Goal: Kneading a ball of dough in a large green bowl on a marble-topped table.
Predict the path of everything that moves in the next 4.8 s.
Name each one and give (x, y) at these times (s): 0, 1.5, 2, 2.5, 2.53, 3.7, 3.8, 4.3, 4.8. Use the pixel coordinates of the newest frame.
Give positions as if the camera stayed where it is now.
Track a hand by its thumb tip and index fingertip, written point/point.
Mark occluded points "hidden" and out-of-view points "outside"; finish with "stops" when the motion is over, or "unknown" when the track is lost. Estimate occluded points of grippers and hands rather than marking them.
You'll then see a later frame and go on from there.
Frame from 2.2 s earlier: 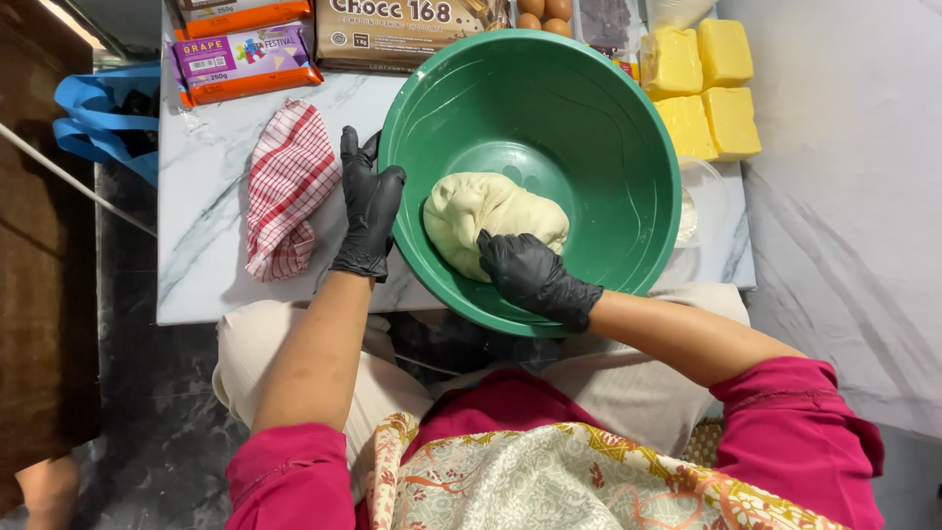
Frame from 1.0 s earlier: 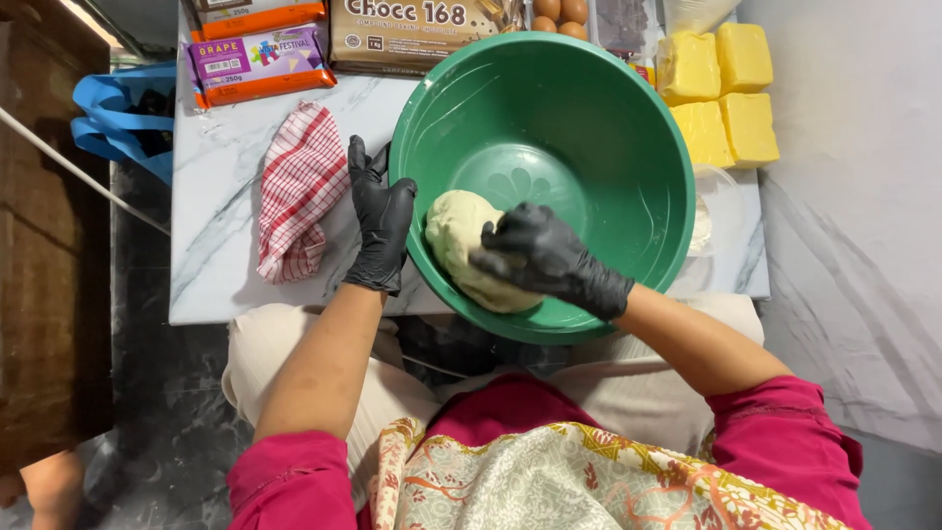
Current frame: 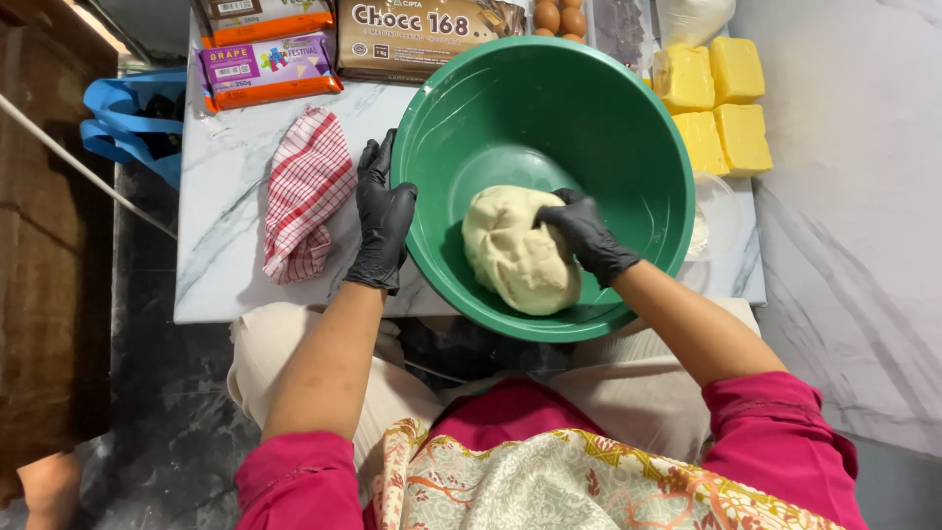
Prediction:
large green plastic bowl: (543, 188) (527, 174) stops
ball of pale dough: (521, 249) (525, 193) stops
left hand: (409, 191)/(392, 133) (412, 177)/(396, 110) (412, 159)/(415, 103) (566, 237)/(560, 232) (570, 241)/(562, 232) (569, 239)/(533, 188) (490, 178)/(496, 171) (564, 269)/(563, 260) (455, 163)/(464, 150)
right hand: (532, 217)/(540, 204) (716, 180)/(717, 181) (838, 153)/(761, 90) (661, 102)/(598, 66) (653, 98)/(593, 64) (476, 160)/(480, 84) (476, 161)/(480, 86) (491, 137)/(511, 153) (559, 105)/(525, 68)

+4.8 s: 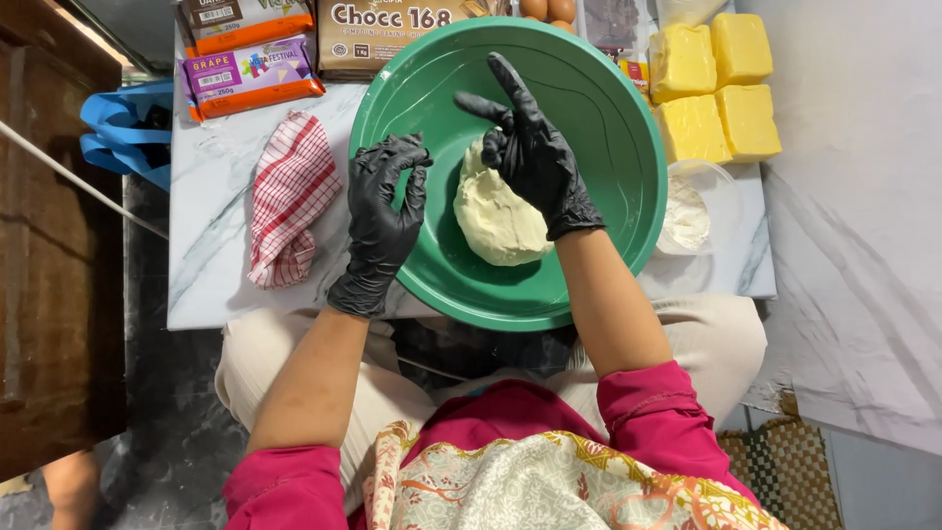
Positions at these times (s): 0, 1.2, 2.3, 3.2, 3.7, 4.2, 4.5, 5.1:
left hand: (418, 167)/(427, 154) (430, 170)/(440, 152) (431, 168)/(441, 153) (431, 174)/(441, 161) (425, 177)/(435, 163) (427, 176)/(435, 160) (432, 177)/(438, 160) (392, 158)/(397, 136)
right hand: (527, 102)/(494, 63) (712, 179)/(715, 172) (663, 203)/(663, 199) (734, 168)/(740, 157) (587, 116)/(575, 104) (527, 141)/(500, 123) (568, 165)/(542, 157) (478, 189)/(477, 139)

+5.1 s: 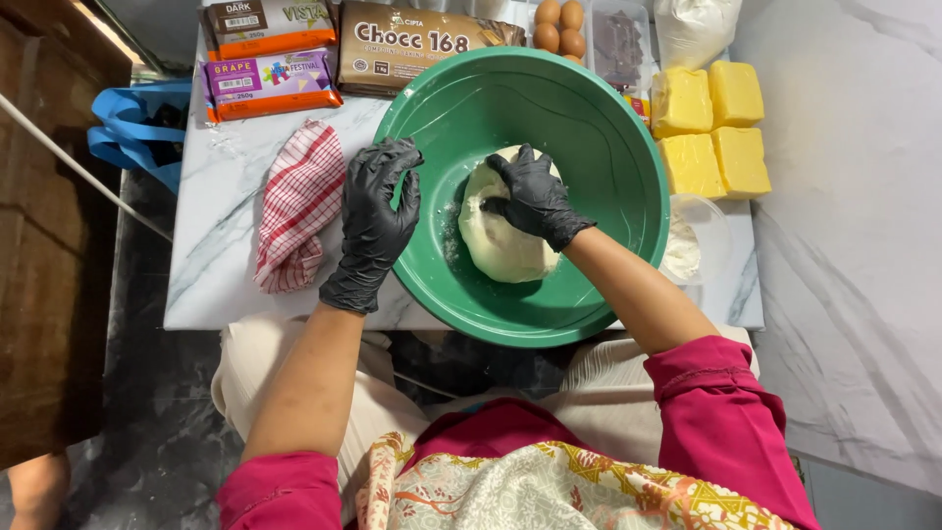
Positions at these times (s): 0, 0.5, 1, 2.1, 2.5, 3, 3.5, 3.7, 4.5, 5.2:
ball of pale dough: (509, 215) (507, 222) (513, 220) (508, 216) (510, 215) (519, 232) (508, 238) (501, 231) (499, 241) (505, 226)
left hand: (415, 173)/(422, 153) (387, 176)/(408, 143) (384, 189)/(361, 138) (388, 188)/(371, 144) (389, 189)/(372, 144) (387, 195)/(379, 145) (397, 207)/(381, 153) stops
right hand: (488, 209)/(489, 162) (494, 181)/(503, 180) (513, 135)/(516, 142) (501, 163)/(509, 148) (487, 135)/(494, 135) (515, 250)/(526, 242) (462, 221)/(469, 218) (450, 200)/(457, 190) (488, 182)/(491, 177) (517, 170)/(518, 169)

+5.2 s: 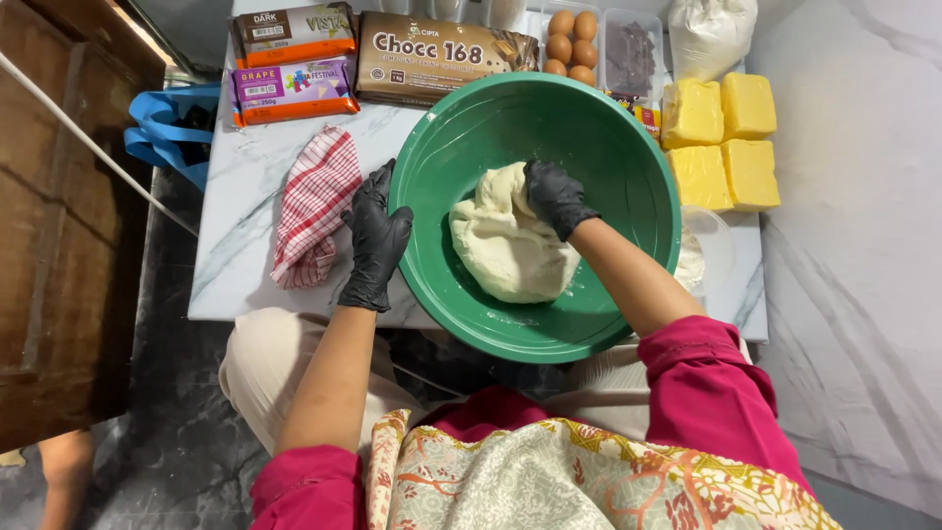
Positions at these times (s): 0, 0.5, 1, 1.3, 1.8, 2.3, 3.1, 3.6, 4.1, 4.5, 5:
large green plastic bowl: (534, 216) (526, 241) (528, 243) (536, 228) (538, 234) stops
ball of pale dough: (514, 234) (513, 260) (512, 258) (522, 256) (515, 251) (511, 249) (520, 255) (533, 260) (513, 244) (512, 252) (522, 258)
left hand: (404, 211)/(393, 164) (414, 172)/(389, 135) (416, 274)/(371, 234) (407, 234)/(380, 189) (412, 228)/(401, 181) (416, 229)/(407, 182) (412, 212)/(414, 174) stops
right hand: (526, 181)/(528, 180) (553, 210)/(556, 211) (440, 208)/(457, 209) (488, 266)/(504, 268) (472, 269)/(484, 253) (480, 241)/(481, 239) (445, 267)/(462, 257) (503, 307)/(511, 301) (451, 215)/(462, 195) (503, 166)/(501, 167) (453, 268)/(476, 264)

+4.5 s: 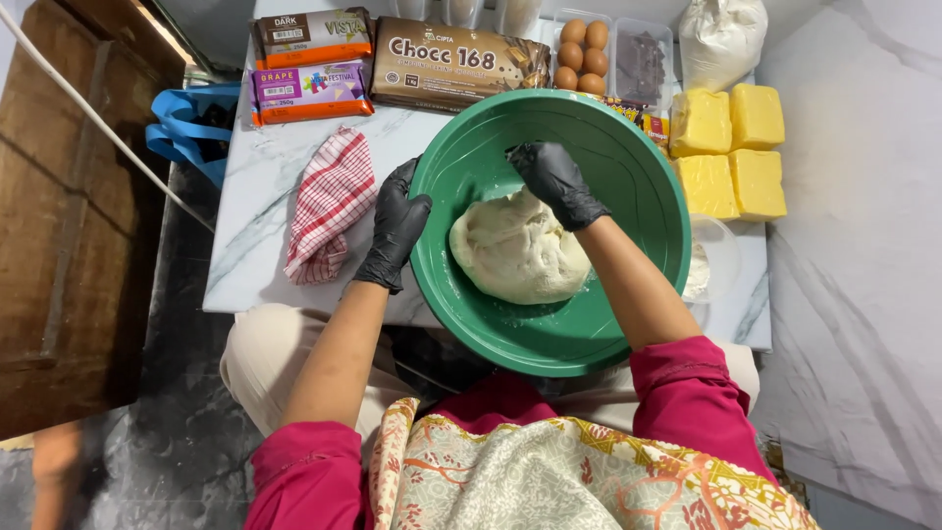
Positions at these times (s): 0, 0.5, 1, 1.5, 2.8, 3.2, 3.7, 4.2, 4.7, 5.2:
large green plastic bowl: (549, 233) (549, 232) (549, 230) (547, 230) (549, 230) (548, 230) (557, 242) (560, 248) (558, 235) (555, 233)
ball of pale dough: (520, 247) (529, 253) (548, 256) (526, 242) (530, 263) (525, 241) (535, 257) (538, 258) (518, 262) (528, 270)
left hand: (428, 201)/(427, 162) (423, 201)/(427, 162) (427, 201)/(427, 158) (424, 198)/(423, 159) (429, 208)/(424, 168) (428, 205)/(421, 163) (441, 281)/(413, 234) (452, 187)/(450, 147) (437, 193)/(435, 153) (440, 196)/(435, 155)
right hand: (513, 163)/(511, 163) (461, 261)/(484, 258) (515, 295)/(521, 276) (466, 223)/(477, 217) (525, 269)/(529, 269) (512, 197)/(513, 191) (553, 202)/(558, 201) (590, 186)/(592, 192) (511, 206)/(521, 209) (537, 289)/(544, 279)

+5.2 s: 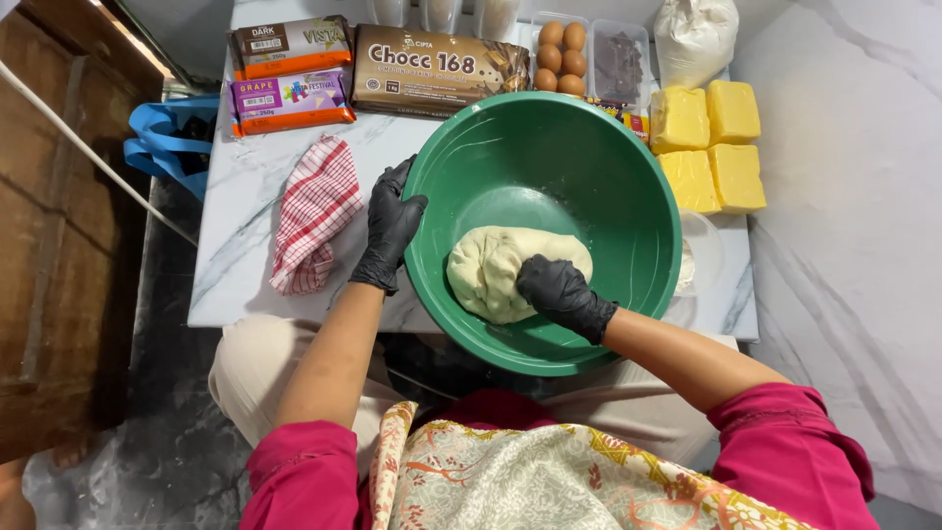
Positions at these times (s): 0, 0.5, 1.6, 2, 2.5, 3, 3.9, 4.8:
ball of pale dough: (517, 271) (512, 239) (508, 251) (505, 277) (512, 252) (509, 245) (532, 265) (512, 240)
left hand: (425, 200)/(418, 160) (421, 201)/(414, 160) (412, 205)/(407, 165) (408, 211)/(398, 172) (407, 212)/(398, 169) (402, 215)/(391, 179) stops
right hand: (526, 289)/(533, 279) (494, 195)/(514, 196) (505, 179)/(508, 182) (503, 308)/(508, 308) (503, 218)/(517, 222) (510, 174)/(515, 181) (542, 313)/(545, 309) (483, 198)/(486, 198)

